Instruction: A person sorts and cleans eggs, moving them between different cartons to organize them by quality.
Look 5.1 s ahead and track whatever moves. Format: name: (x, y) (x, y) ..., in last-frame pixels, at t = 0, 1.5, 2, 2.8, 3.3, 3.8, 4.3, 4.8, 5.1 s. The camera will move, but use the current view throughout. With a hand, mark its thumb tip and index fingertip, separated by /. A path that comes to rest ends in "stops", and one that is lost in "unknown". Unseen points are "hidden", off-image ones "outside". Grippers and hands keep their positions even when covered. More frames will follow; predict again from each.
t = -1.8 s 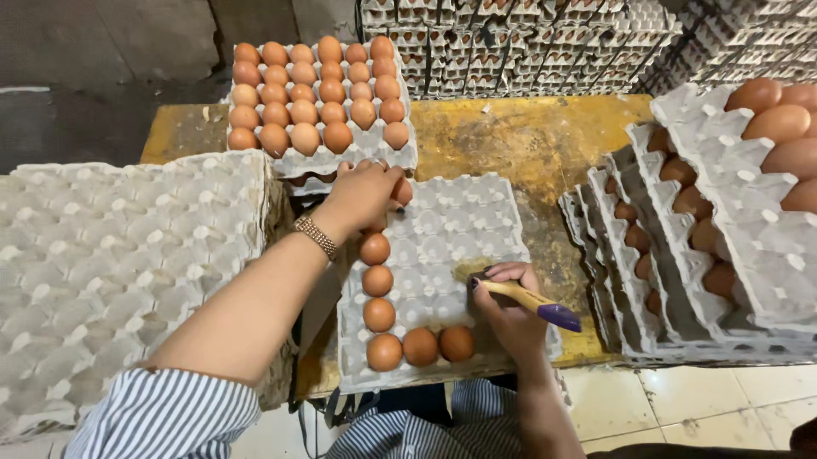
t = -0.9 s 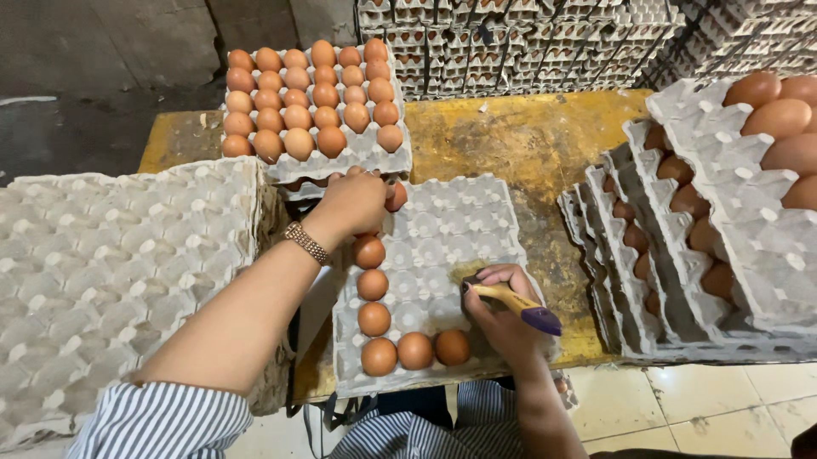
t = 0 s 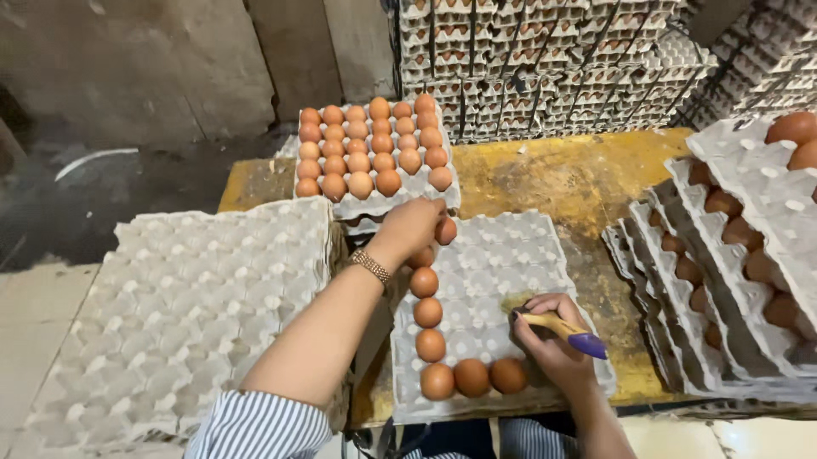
wooden brush with purple handle tip: (551, 324) hidden hidden (516, 224) (538, 247) (536, 245) (554, 245) stops
light brown egg: outside outside (708, 224) (480, 221) (463, 230) (453, 226) (459, 234) (466, 232) (476, 233)
left hand: (441, 227)/(436, 230) (453, 245)/(451, 235) (451, 244)/(449, 234) (497, 261)/(513, 204) (467, 261)/(474, 226) (461, 254)/(470, 222) (464, 261)/(473, 230) (474, 252)/(466, 217) (476, 257)/(477, 232)

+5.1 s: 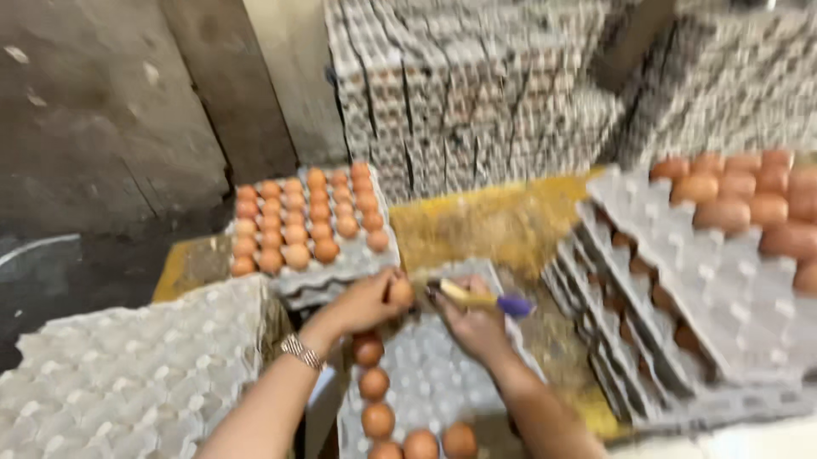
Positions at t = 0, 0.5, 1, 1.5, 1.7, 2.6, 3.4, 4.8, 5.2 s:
wooden brush with purple handle tip: (472, 297) (479, 280) (482, 275) (478, 279) (439, 301) (458, 283) (466, 278) (740, 155) (707, 191)
light brown egg: (400, 292) (403, 287) (411, 280) stops
pinkish-brown egg: (721, 215) (721, 215) (721, 215) (721, 215) (721, 215) (721, 215) (721, 215) (721, 215) (648, 212)
left hand: (404, 316)/(404, 289) (410, 314)/(414, 283) (413, 301)/(415, 274) (394, 296)/(396, 276) (381, 303)/(384, 286) (400, 303)/(410, 277) (379, 296)/(390, 282) (383, 303)/(378, 293) (389, 301)/(380, 291)
right hand: (434, 303)/(451, 300) (445, 287)/(461, 282) (452, 283)/(470, 279) (450, 287)/(461, 278) (429, 305)/(430, 294) (456, 296)/(450, 284) (453, 290)/(453, 281) (744, 205)/(741, 192) (709, 226)/(736, 220)

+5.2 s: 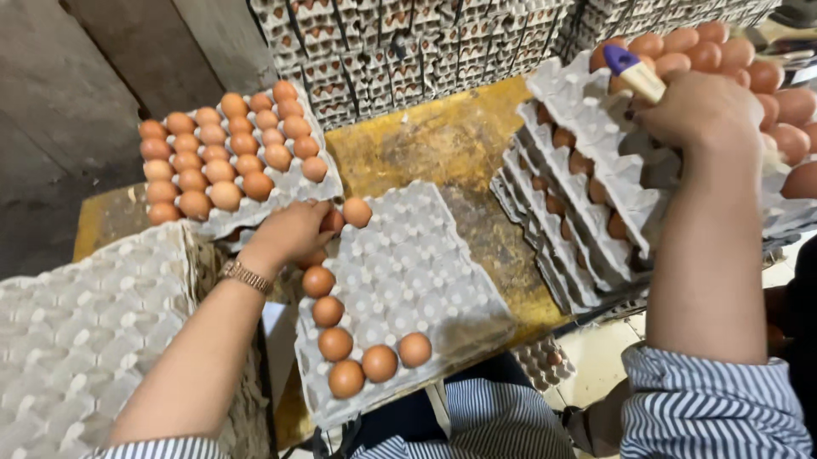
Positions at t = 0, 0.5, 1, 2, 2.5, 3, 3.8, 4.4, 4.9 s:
wooden brush with purple handle tip: (646, 84) (510, 95) (415, 218) (438, 235) (458, 235) (482, 262) (535, 296) (573, 351) (583, 310)
pinkish-brown egg: (576, 110) (481, 116) (357, 223) (357, 233) (349, 224) (338, 247) stops
left hand: (337, 239)/(326, 229) (357, 222)/(357, 188) (365, 253)/(367, 213) (366, 264)/(370, 223) (363, 258)/(368, 217) (334, 274)/(347, 245) (337, 239)/(330, 239) (350, 239)/(335, 241) (444, 215)/(450, 176)
right hand: (646, 122)/(671, 114) (538, 162)/(528, 142) (392, 222)/(400, 210) (402, 244)/(422, 238) (423, 238)/(442, 239) (430, 246)/(456, 246) (487, 279)/(495, 261) (726, 422)/(588, 389) (577, 315)/(558, 332)

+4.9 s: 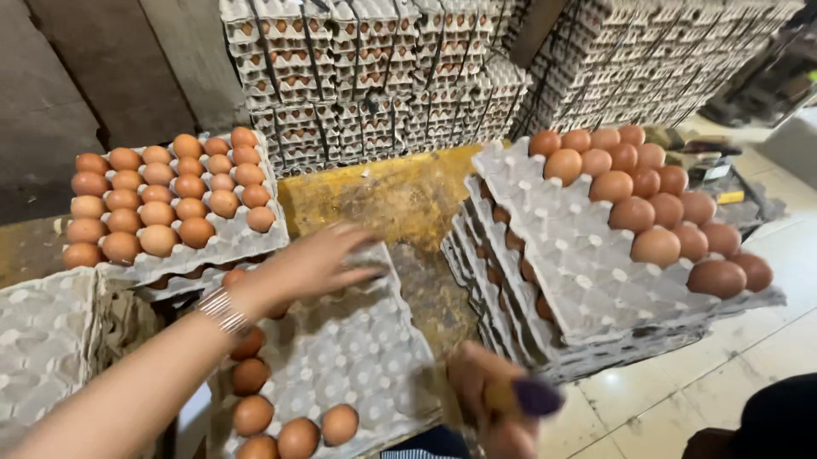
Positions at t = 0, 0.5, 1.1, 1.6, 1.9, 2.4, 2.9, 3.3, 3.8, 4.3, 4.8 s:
wooden brush with purple handle tip: (504, 395) (435, 335) (442, 318) (419, 328) (373, 328) (376, 349) (373, 341) (384, 339) (419, 323) (395, 330) (465, 390)
light orange-brown egg: (562, 166) (566, 171) (514, 168) (310, 297) (302, 292) (303, 294) (299, 296) (304, 296) (305, 304) (292, 302) (264, 321)
left hand: (383, 281)/(395, 241) (572, 186)/(568, 166) (519, 177)/(504, 159) (308, 310)/(312, 285) (300, 289)/(312, 284) (303, 284)/(310, 296) (297, 282)/(305, 298) (304, 285)/(303, 301) (300, 319)/(310, 296) (269, 327)/(306, 272) (253, 344)/(290, 301)
right hand: (496, 403)/(481, 417) (416, 336)/(413, 324) (419, 350)/(424, 325) (391, 333)/(414, 326) (360, 331)/(369, 331) (355, 347)/(373, 344) (360, 338)/(370, 342) (363, 331)/(367, 331) (404, 328)/(417, 323) (376, 334)/(374, 334) (409, 377)/(418, 338)

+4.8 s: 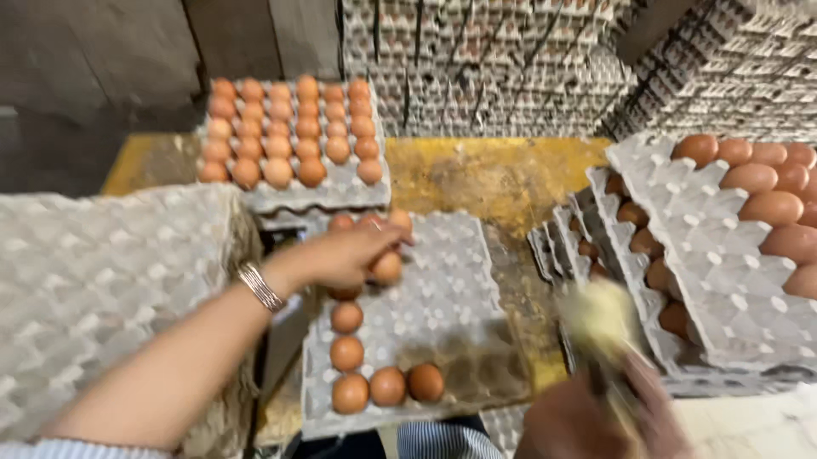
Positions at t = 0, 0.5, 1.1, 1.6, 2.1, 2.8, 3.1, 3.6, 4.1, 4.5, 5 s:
wooden brush with purple handle tip: (615, 376) (502, 343) (494, 344) (493, 342) (528, 340) (651, 349) (658, 394) (550, 381) (547, 390) (606, 363) (521, 347)
dark orange-brown egg: (696, 149) (696, 149) (696, 149) (696, 149) (696, 149) (696, 149) (696, 149) (718, 141) (722, 116) (497, 247) (424, 268)
left hand: (374, 287)/(411, 252) (377, 287)/(398, 286) (367, 274)/(364, 266) (360, 302)/(384, 245) (385, 282)/(389, 233) (392, 281)/(398, 229) (414, 278)/(419, 235) (728, 176)/(738, 150) (739, 132)/(755, 114) (505, 265)/(517, 232) (420, 285)/(427, 259)
right hand: (558, 350)/(553, 314) (493, 336)/(495, 336) (482, 334)/(484, 335) (478, 329)/(483, 334) (519, 332)/(514, 327) (638, 312)/(632, 310) (634, 359)/(623, 359) (538, 350)/(531, 358) (528, 354)/(529, 357) (582, 336)/(577, 348) (481, 328)/(501, 330)

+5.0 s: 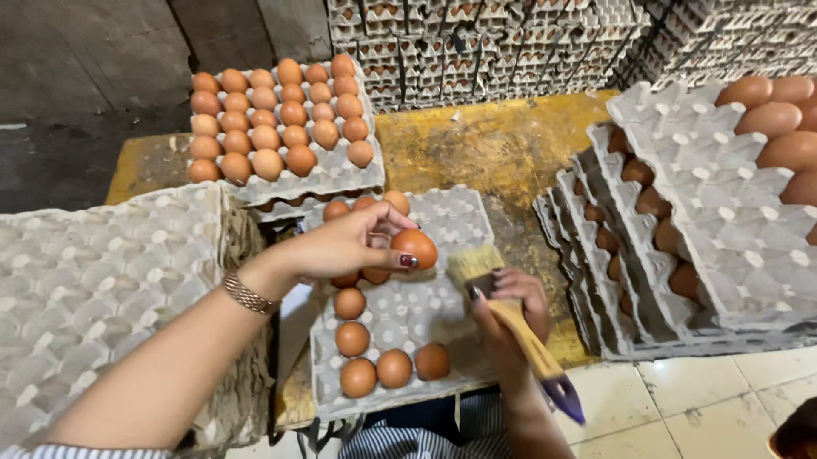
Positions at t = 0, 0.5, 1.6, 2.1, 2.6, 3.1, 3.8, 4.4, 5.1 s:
wooden brush with purple handle tip: (514, 324) (463, 349) (492, 323) (478, 317) (471, 332) (443, 307) (403, 277) (422, 326) (492, 319)
dark orange-brown egg: (414, 250) (413, 262) (396, 268) (385, 293) (381, 297) stops
left hand: (407, 268)/(416, 241) (414, 264)/(408, 262) (407, 267)/(409, 264) (382, 309)/(392, 290) (386, 306)/(391, 284) (392, 226)/(384, 231) (390, 215)/(382, 215) (390, 215)/(384, 214) (388, 227)/(392, 224)
right hand: (473, 307)/(493, 308) (426, 334)/(453, 331) (450, 294)/(470, 302) (442, 303)/(458, 306) (433, 316)/(450, 321) (402, 322)/(418, 309) (369, 300)/(385, 285) (389, 330)/(410, 316) (444, 331)/(458, 319)

